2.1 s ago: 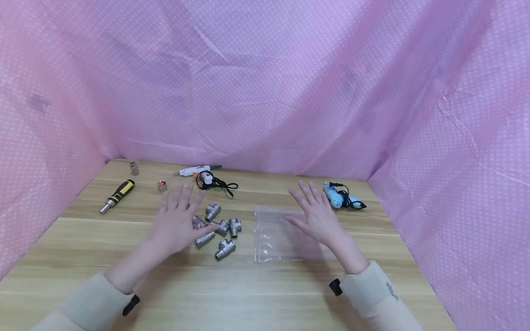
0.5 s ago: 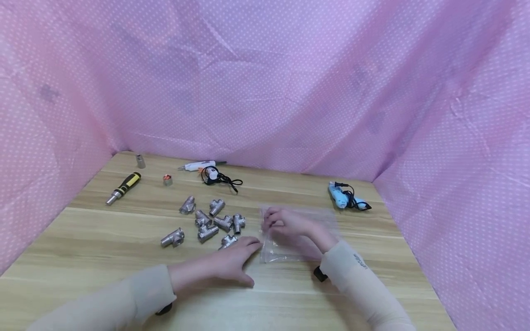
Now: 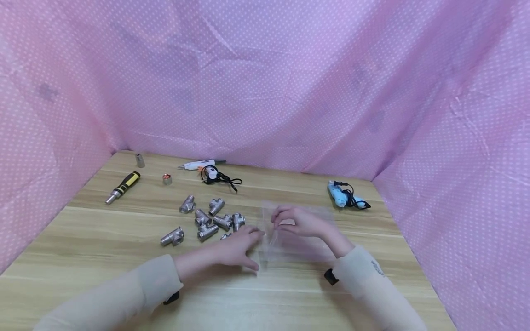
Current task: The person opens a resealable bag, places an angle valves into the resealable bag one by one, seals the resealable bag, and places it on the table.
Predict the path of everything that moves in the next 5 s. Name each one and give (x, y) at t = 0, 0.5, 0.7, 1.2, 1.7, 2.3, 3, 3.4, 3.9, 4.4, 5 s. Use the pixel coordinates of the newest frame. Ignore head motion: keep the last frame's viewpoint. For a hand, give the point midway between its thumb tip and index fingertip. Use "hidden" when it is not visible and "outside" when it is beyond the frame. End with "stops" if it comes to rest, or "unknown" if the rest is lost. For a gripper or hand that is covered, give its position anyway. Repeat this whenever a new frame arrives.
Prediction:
clear resealable bag: (300, 237) (299, 235) (298, 233) (297, 233) (301, 229) (305, 230) (296, 229) (292, 226) (296, 227) (300, 227) (300, 228)
metal angle valve: (226, 236) (226, 236) (226, 236) (226, 236) (226, 236) (226, 236) (226, 236) (226, 236) (226, 236) (228, 242) (252, 225)
left hand: (260, 253) (254, 246) (252, 245) (257, 245) (267, 233) (268, 228) (260, 222) (260, 217) (242, 226) (225, 246) (251, 230)
right hand: (274, 231) (292, 228) (298, 229) (288, 228) (285, 222) (280, 220) (289, 217) (289, 214) (284, 213) (280, 216) (280, 215)

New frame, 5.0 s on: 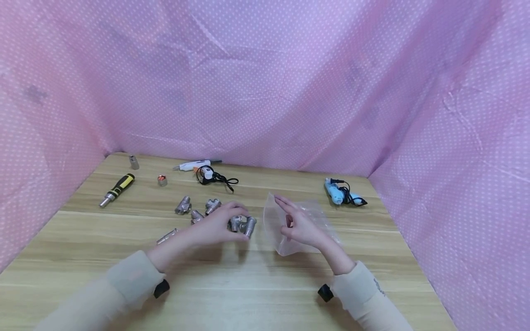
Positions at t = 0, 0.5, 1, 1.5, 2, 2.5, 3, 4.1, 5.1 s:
clear resealable bag: (296, 227) (294, 227) (287, 229) stops
metal angle valve: (248, 226) (262, 224) (279, 249) stops
metal angle valve: (196, 217) (196, 217) (196, 217) (196, 217) (196, 217) (196, 217) (198, 224) (199, 209) (259, 221)
left hand: (247, 230) (264, 227) (254, 220) (243, 216) (211, 230) (200, 236) (197, 230) (204, 213) (256, 220)

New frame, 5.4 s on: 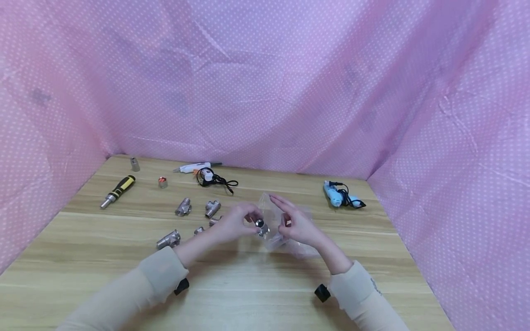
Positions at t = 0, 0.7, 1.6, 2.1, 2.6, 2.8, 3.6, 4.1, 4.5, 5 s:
metal angle valve: (262, 227) (271, 237) (271, 237) (271, 237) (271, 237) (271, 237) hidden hidden hidden hidden
metal angle valve: (199, 231) (199, 231) (203, 236) (214, 226) (237, 216) (248, 219) (255, 231) stops
left hand: (259, 226) (226, 222) (198, 239) (209, 230) (234, 220) (245, 223) (248, 227) (230, 221) (196, 226) (168, 239)
right hand: (273, 214) (275, 214) (274, 216) (273, 215) (269, 214) (267, 214) (261, 217) (259, 219) (264, 222) (269, 224)

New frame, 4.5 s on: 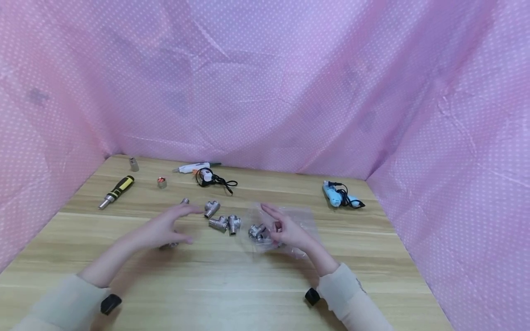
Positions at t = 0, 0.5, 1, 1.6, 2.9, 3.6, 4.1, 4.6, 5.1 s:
metal angle valve: (170, 245) (170, 245) (168, 239) (178, 234) (259, 218) (268, 232) stops
left hand: (195, 226) (167, 239) (163, 242) (173, 236) (255, 220) (265, 227) (245, 218) (233, 225) (231, 228)
right hand: (263, 222) (269, 224) (275, 225) (276, 224) (270, 217) (273, 215) stops

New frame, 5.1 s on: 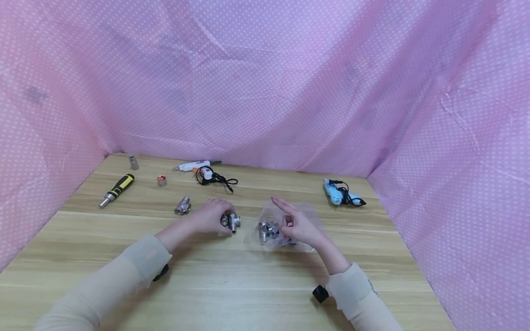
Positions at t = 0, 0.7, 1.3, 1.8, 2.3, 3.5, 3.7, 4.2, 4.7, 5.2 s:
metal angle valve: (234, 222) (245, 213) (268, 225) (272, 228) (269, 230) (269, 230) (269, 230) (269, 230) (269, 230) hidden
metal angle valve: (218, 221) (218, 221) (218, 221) (218, 221) hidden (219, 222) (219, 223) (222, 219) (236, 219) (260, 226)
left hand: (231, 226) (241, 216) (263, 229) (267, 233) (255, 224) (214, 223) (214, 225) (217, 222) (232, 221) (257, 229)

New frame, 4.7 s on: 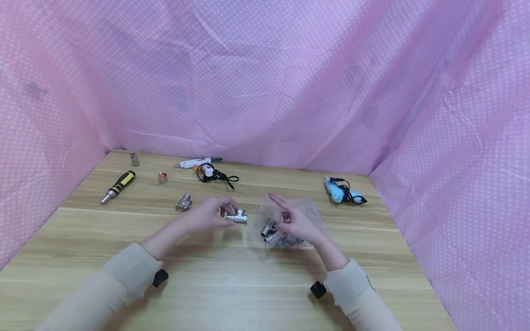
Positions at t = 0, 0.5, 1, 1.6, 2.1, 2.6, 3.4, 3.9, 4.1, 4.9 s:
metal angle valve: (237, 217) (261, 224) (267, 224) (272, 226) (272, 226) (272, 226) (272, 226) (272, 226) (272, 226) hidden
metal angle valve: (212, 203) (212, 203) (212, 203) (212, 203) (212, 203) (212, 203) (214, 204) (221, 204) (226, 203) (262, 222)
left hand: (233, 219) (258, 227) (265, 228) (265, 228) (243, 212) (215, 203) (208, 206) (217, 207) (223, 207) (258, 223)

